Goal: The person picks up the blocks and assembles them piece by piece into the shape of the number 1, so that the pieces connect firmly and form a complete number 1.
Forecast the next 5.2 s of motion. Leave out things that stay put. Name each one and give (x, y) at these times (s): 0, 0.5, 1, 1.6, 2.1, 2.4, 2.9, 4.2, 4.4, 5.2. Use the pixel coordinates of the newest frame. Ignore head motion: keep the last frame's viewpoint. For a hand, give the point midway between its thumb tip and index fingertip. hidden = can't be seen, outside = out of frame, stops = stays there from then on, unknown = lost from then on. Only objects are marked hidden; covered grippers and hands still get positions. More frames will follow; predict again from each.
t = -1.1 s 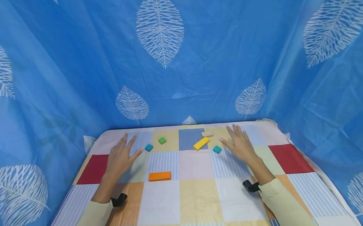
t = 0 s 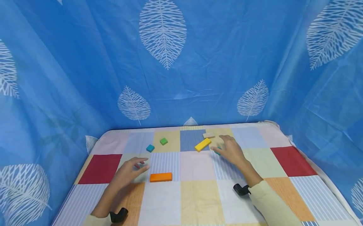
long orange block: (161, 177) (161, 177) (161, 177) (161, 177) (161, 177) (161, 177) (163, 177) (184, 179) (185, 179) (185, 183)
long yellow block: (203, 144) (203, 144) (203, 144) (202, 145) (202, 144) (202, 144) (201, 143) (197, 150) (196, 153) (195, 157)
left hand: (149, 164) (152, 172) (153, 176) (154, 179) (155, 179) (155, 179) (157, 178) (178, 180) (179, 181) (179, 185)
right hand: (217, 142) (214, 141) (209, 144) (206, 145) (205, 146) (205, 145) (204, 144) (200, 151) (199, 153) (198, 157)

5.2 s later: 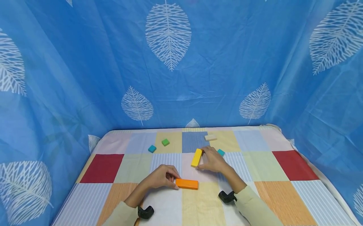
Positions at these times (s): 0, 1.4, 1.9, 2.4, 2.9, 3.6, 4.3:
long yellow block: (197, 158) (196, 158) (196, 158) (196, 159) (193, 161) (190, 164) (189, 165)
right hand: (200, 159) (199, 152) (199, 153) (198, 154) (195, 155) (191, 158) (190, 161)

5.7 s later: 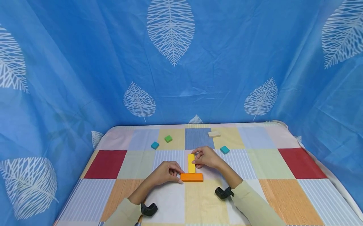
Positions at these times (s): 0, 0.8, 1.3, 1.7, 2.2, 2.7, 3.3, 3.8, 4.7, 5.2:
right hand: (193, 159) (193, 159) (193, 159) (197, 153) (200, 145) (206, 135) (213, 132) (217, 134) (216, 137) (216, 138)

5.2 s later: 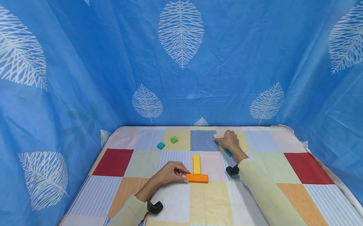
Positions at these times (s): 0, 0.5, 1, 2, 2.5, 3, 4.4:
short plain wooden block: (219, 136) (218, 136) (211, 137) (202, 146) (202, 146) (201, 146) (197, 148)
right hand: (221, 140) (221, 137) (213, 138) (204, 147) (207, 142) (206, 143) (200, 145)

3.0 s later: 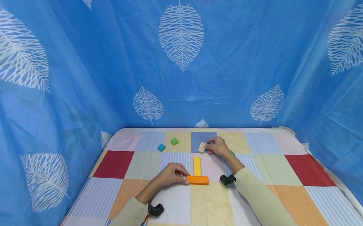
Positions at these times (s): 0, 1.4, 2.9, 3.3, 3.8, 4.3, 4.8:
right hand: (207, 145) (200, 147) stops

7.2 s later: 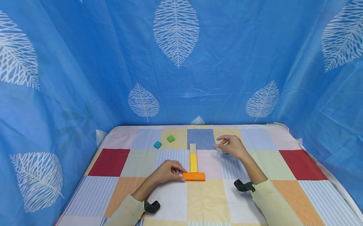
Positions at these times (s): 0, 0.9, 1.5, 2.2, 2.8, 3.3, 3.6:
right hand: (218, 143) (226, 143) (229, 149) (227, 150) (227, 150) (227, 149) (224, 146)

